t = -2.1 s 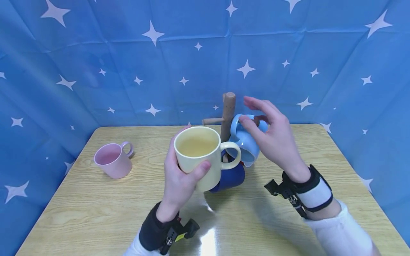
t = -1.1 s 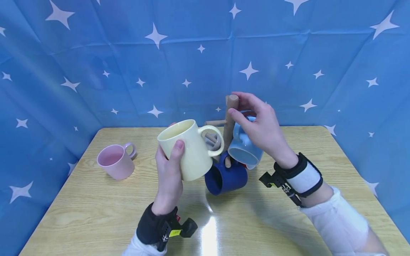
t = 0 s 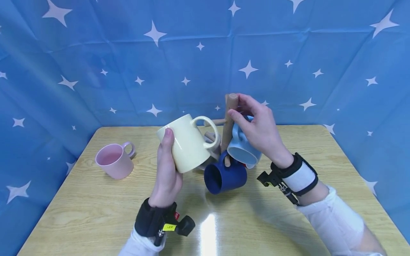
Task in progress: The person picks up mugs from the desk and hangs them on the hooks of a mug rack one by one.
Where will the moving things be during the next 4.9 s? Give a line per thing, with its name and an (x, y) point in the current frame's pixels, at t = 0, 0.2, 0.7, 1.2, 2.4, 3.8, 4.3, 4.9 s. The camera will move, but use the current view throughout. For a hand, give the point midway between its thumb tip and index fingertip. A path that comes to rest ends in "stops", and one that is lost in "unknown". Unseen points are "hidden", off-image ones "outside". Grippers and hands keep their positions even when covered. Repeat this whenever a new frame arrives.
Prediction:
pale yellow mug: (186, 142) (186, 138) (190, 137) (192, 138) (198, 139) (205, 138) stops
left hand: (175, 126) (175, 124) (177, 123) (180, 123) (187, 123) (195, 124) stops

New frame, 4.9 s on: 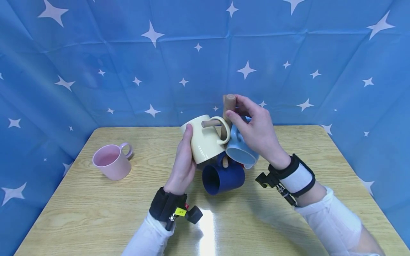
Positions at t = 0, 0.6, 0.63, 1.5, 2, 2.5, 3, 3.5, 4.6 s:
left hand: (195, 124) (196, 125) (196, 125) (196, 124) (193, 124) (183, 123) (192, 122) (206, 123) (208, 123)
right hand: (227, 107) (227, 106) (227, 106) (227, 106) (227, 106) (232, 108) (246, 121) stops

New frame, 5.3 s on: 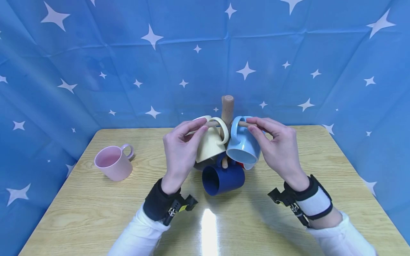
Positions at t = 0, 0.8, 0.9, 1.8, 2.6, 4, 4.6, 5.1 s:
pale yellow mug: (209, 141) (209, 141) (209, 141) (212, 146) (224, 156) (218, 154) stops
left hand: (205, 124) (206, 124) (206, 124) (212, 131) (223, 137) (201, 106) (211, 107) (211, 107)
right hand: (247, 124) (246, 124) (247, 124) (247, 119) (246, 111) (238, 131) (222, 138) (222, 137)

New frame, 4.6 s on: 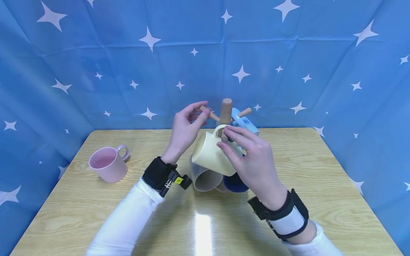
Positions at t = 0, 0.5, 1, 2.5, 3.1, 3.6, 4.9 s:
pale yellow mug: (213, 153) (213, 153) (213, 153) (225, 149) (228, 148) (230, 148) (231, 146)
wooden mug rack: (225, 124) (225, 123) (225, 123) (217, 126) stops
left hand: (208, 108) (208, 108) (208, 108) (196, 117) (197, 125) (199, 126) (180, 133)
right hand: (219, 137) (218, 137) (219, 136) (229, 129) (234, 124) (236, 122) (247, 128)

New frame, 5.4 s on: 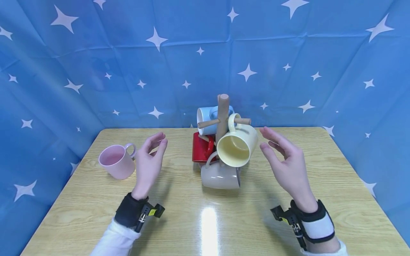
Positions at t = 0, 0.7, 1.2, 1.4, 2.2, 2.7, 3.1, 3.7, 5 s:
pink mug: (117, 162) (117, 162) (117, 162) (115, 160) (113, 157) (127, 146) (137, 146) (143, 148) (160, 138)
left hand: (165, 137) (148, 143) (142, 147) (141, 146) (142, 146) (150, 151) (154, 155) (145, 159) (143, 147)
right hand: (260, 136) (262, 141) (262, 141) (262, 141) (259, 144) (254, 148) (252, 149) (254, 149) (249, 134)

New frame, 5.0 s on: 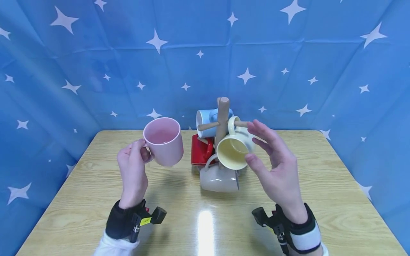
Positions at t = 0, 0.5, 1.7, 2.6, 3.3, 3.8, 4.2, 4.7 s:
pink mug: (164, 142) (166, 141) (206, 158) (216, 164) (218, 166) (221, 165) (233, 160) (239, 156)
left hand: (143, 149) (141, 149) (182, 157) (191, 163) (193, 164) (198, 158) (191, 141) (203, 140)
right hand: (249, 138) (243, 137) (216, 152) (211, 159) (211, 160) (214, 159) (227, 150) (241, 143)

